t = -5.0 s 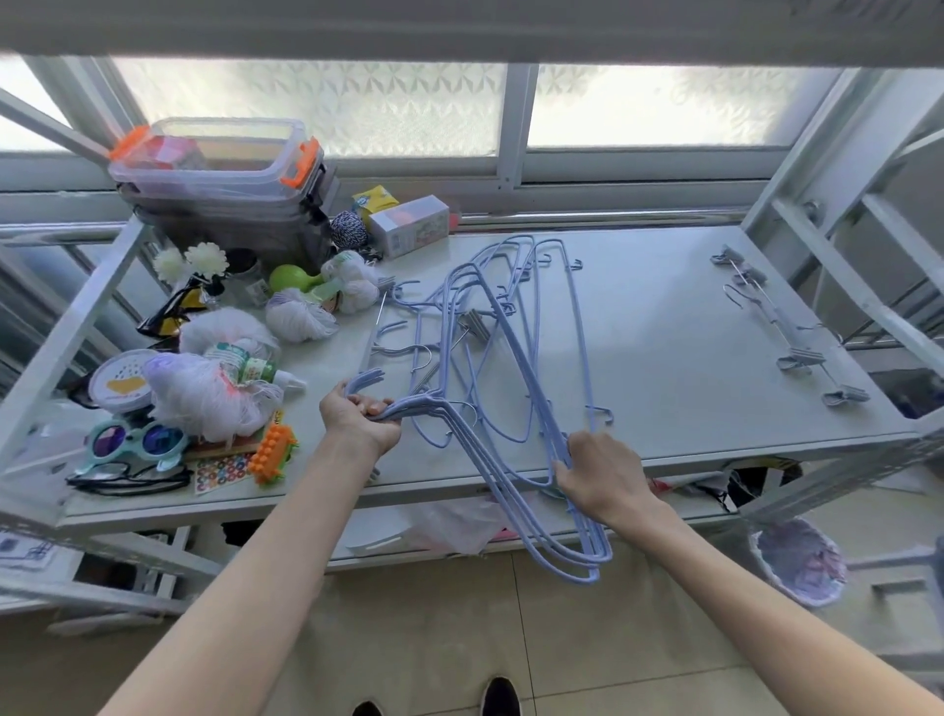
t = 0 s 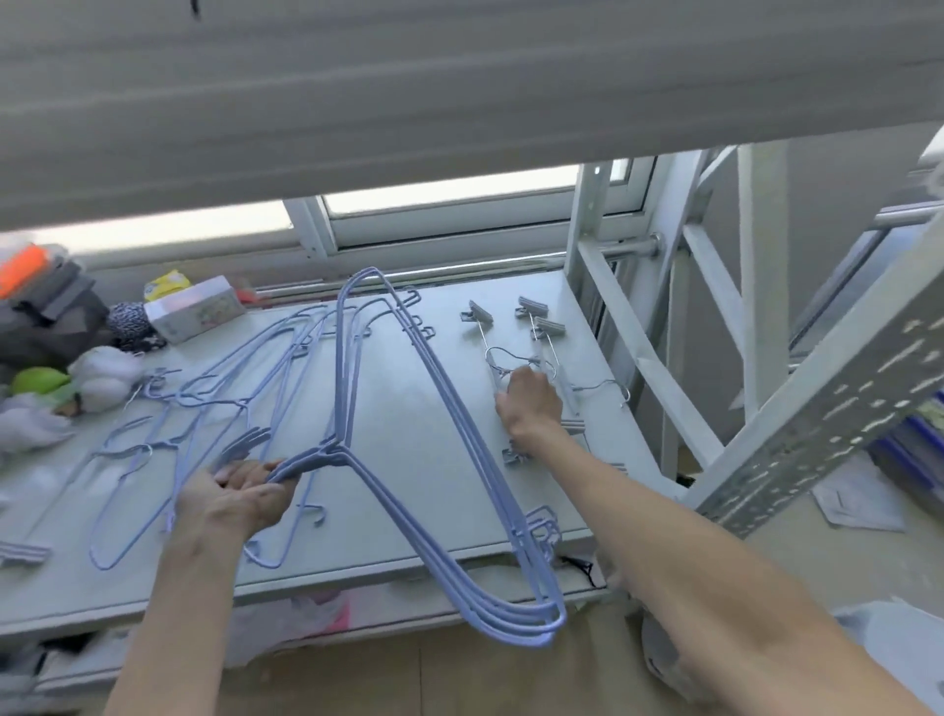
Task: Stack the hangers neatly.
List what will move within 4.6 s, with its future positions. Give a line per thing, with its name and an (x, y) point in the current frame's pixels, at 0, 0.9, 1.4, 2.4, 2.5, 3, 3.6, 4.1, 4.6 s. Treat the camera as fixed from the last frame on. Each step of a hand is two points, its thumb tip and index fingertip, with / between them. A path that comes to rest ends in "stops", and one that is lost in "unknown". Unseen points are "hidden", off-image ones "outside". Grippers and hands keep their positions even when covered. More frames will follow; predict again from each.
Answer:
bunch of blue hangers: (428, 458) (307, 502) (154, 563) (95, 539) (92, 530) (94, 538) (104, 538) stops
blue hanger: hidden hidden (256, 442) (305, 399) (300, 402) (159, 454) (157, 466) (102, 517) (115, 527)
left hand: (231, 466)/(223, 479) (119, 530)/(62, 563) outside outside outside outside outside outside outside
right hand: (502, 389)/(513, 389) (387, 426)/(380, 435) (293, 471)/(302, 468) (345, 427)/(355, 427) (338, 431)/(349, 431) (208, 470)/(209, 469) (210, 490)/(210, 490) (160, 538)/(152, 541) (162, 537)/(194, 518)

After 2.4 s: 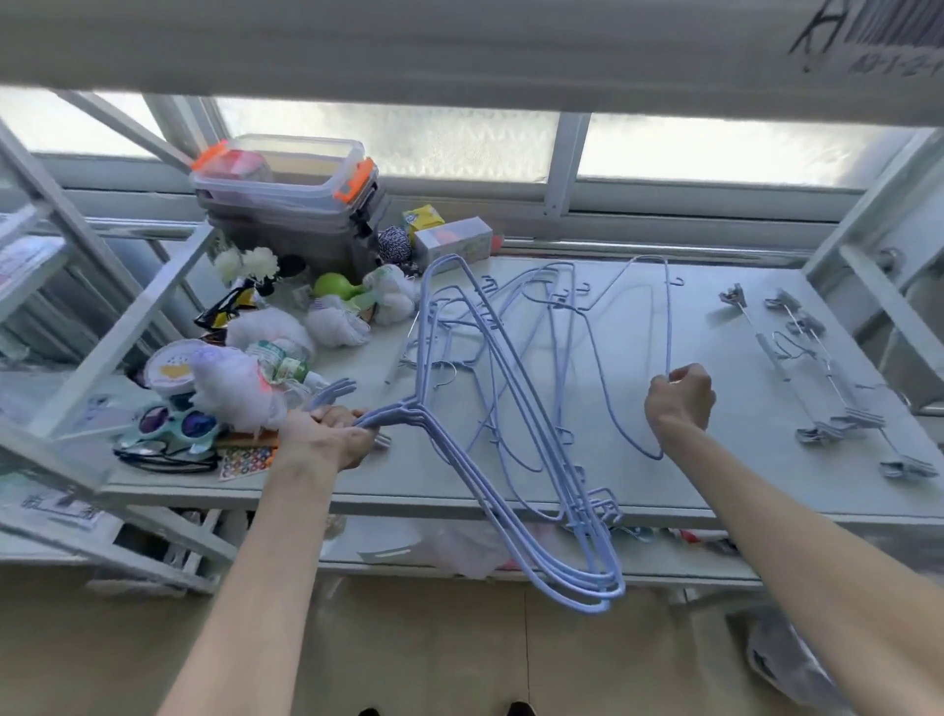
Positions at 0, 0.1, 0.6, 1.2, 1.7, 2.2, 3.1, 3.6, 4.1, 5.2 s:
bunch of blue hangers: (487, 435) (484, 427) (472, 435) (475, 437) (475, 431) (479, 433) (484, 427) (462, 426) (397, 420) (431, 435)
blue hanger: (627, 347) (628, 349) (527, 371) (532, 382) (486, 417) (483, 429) hidden hidden hidden hidden
blue hanger: (537, 376) (537, 376) (537, 376) (537, 376) (537, 376) (537, 376) (537, 376) (537, 376) (539, 381) (589, 381)
left hand: (336, 411)/(311, 424) (339, 402)/(312, 415) (353, 378)/(335, 390) (349, 365)/(335, 389) (332, 349)/(341, 376) (356, 360)/(339, 382) (358, 368)/(332, 389) (316, 355)/(286, 374) (217, 358)/(191, 378) (274, 380)/(241, 399)
right hand: (669, 379)/(672, 381) (667, 383)/(670, 384) (578, 394)/(578, 393) (584, 413)/(584, 413) (538, 446)/(536, 448) (526, 446)/(543, 435) (542, 410)/(556, 462) (533, 393)/(526, 415) (529, 376)/(551, 379) (613, 420)/(610, 424)

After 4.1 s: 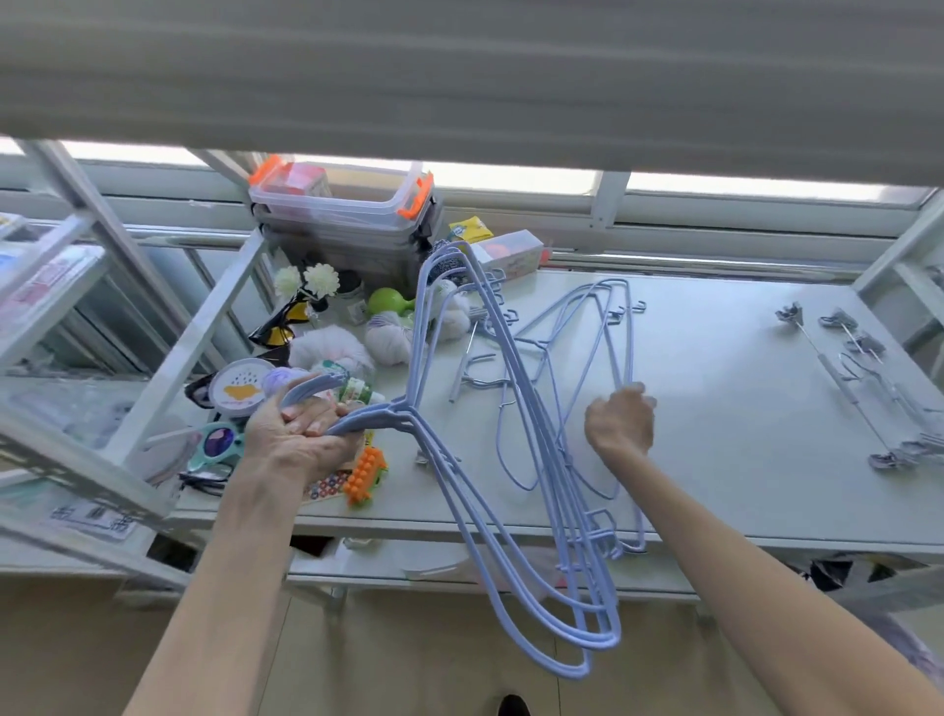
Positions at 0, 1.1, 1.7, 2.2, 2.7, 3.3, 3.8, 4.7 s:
bunch of blue hangers: (487, 450) (527, 468) (584, 494) (588, 460) (583, 450) (583, 454) (575, 455) (575, 460)
blue hanger: (593, 399) (648, 403) (722, 395) (661, 385) (578, 423) (579, 448) (571, 452) hidden
left hand: (301, 385)/(288, 411) (358, 408)/(338, 432) (406, 421)/(382, 458) (439, 404)/(432, 423) (443, 391)/(435, 417) (432, 373)/(434, 406) (440, 389)/(430, 420) (430, 399)/(420, 431)
right hand: (600, 399)/(620, 401) (696, 448)/(692, 452) (794, 449)/(785, 452) (723, 420)/(723, 425) (642, 451)/(642, 461) (651, 475)/(650, 492) (628, 487)/(631, 472) (671, 454)/(656, 485)

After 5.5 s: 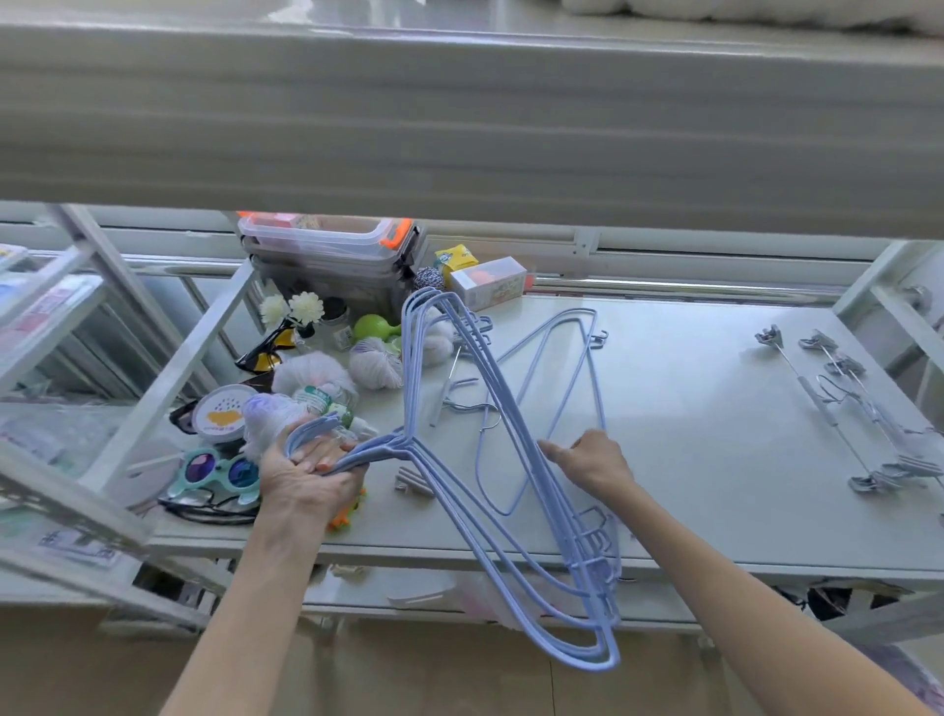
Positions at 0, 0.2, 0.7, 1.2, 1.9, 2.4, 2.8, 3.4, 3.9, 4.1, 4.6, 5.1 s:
bunch of blue hangers: (487, 472) (483, 475) (501, 464) (504, 467) (410, 505) (413, 500) (419, 504) (498, 507) (691, 530) (774, 524) (890, 510) (896, 488)
blue hanger: (561, 421) (561, 421) (579, 414) (593, 417) stops
blue hanger: (527, 409) (532, 411) (562, 435) stops
metal clip hanger: (441, 402) (441, 402) (441, 402) (441, 402) (434, 429) (450, 430) (453, 427) (584, 439) (747, 441) (796, 422) (911, 418) (890, 418)
left hand: (306, 423)/(306, 452) (298, 429)/(285, 462) (319, 425)/(319, 443) (316, 428)/(313, 446) (231, 438)/(196, 469) (242, 412)/(200, 447) (248, 413)/(200, 455) (323, 415)/(289, 451) (517, 432)/(495, 473) (606, 434)/(594, 476) (725, 413)/(741, 457) (751, 412)/(754, 447)
right hand: (540, 439)/(577, 461) (551, 448)/(575, 454) (622, 439)/(619, 448) (621, 440)/(626, 437) (443, 448)/(456, 456) (465, 439)/(468, 449) (463, 442)/(467, 452) (584, 455)/(585, 471) (745, 461)/(756, 482) (803, 441)/(804, 455) (911, 431)/(938, 449) (908, 432)/(940, 440)

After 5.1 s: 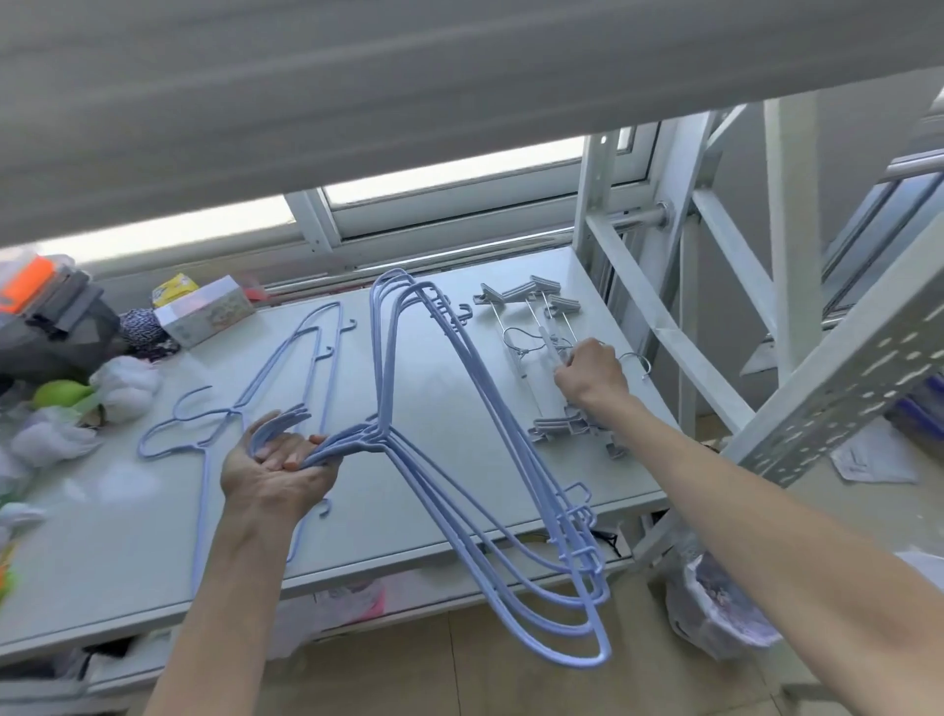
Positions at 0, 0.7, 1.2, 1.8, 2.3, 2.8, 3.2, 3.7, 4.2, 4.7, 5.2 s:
bunch of blue hangers: (472, 450) (443, 472) (278, 501) (112, 559) (116, 554) (87, 566) (92, 552) (106, 554) (137, 548) (108, 558) (123, 553)
blue hanger: (288, 428) (288, 428) (288, 428) (286, 439) (311, 420) (312, 414) (347, 408) (253, 426) (203, 497) (203, 525) (211, 527)
left hand: (285, 418)/(260, 461) (245, 449)/(213, 496) (81, 476)/(24, 532) outside outside outside outside outside outside (3, 508)/outside outside
right hand: (565, 370)/(577, 375) (535, 367)/(537, 374) (397, 436)/(390, 444) (265, 482)/(262, 502) (298, 475)/(325, 465) (307, 457)/(304, 459) (332, 463)/(330, 466) (229, 476)/(228, 487) (183, 551)/(179, 573) (176, 595)/(158, 613) (175, 576)/(196, 570)

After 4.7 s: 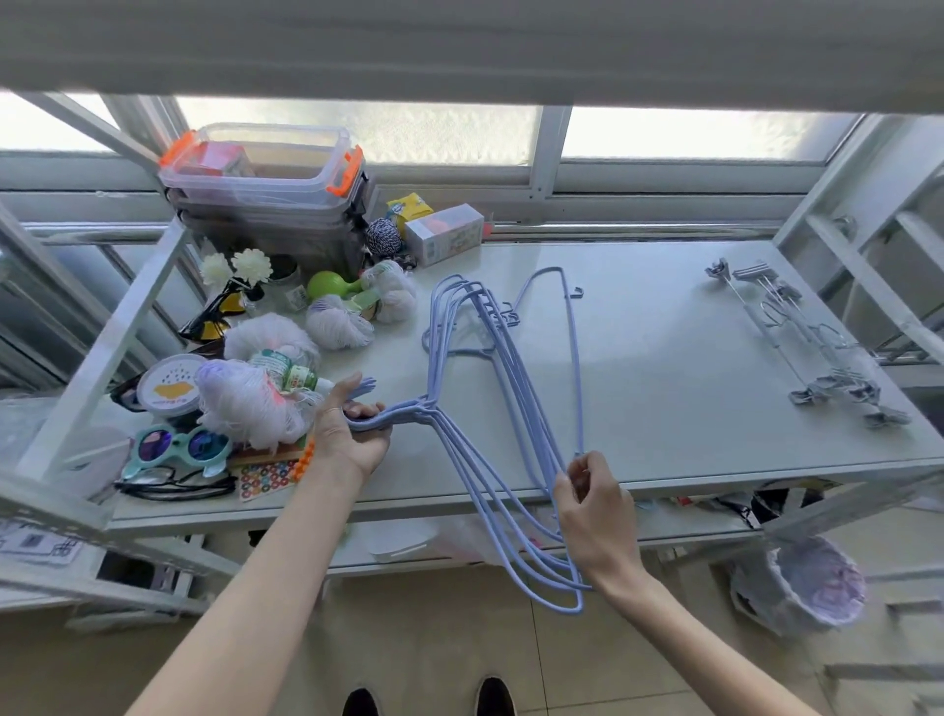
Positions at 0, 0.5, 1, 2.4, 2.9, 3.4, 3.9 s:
bunch of blue hangers: (494, 435) (502, 434) (497, 430) (534, 408) (539, 419) (533, 419) (532, 412)
blue hanger: (538, 381) (538, 381) (538, 381) (649, 355) (669, 347) (612, 341) (537, 391)
left hand: (362, 377)/(348, 401) (348, 369)/(343, 411) (358, 379)/(343, 414) (380, 344)/(361, 384) (397, 360)/(387, 394) (399, 375)/(391, 398) (392, 356)/(422, 363)
right hand: (565, 476)/(568, 487) (551, 461)/(555, 461) (551, 451)/(554, 464) (696, 390)/(698, 401) (713, 382)/(711, 391) (664, 374)/(665, 390) (599, 418)/(606, 435)

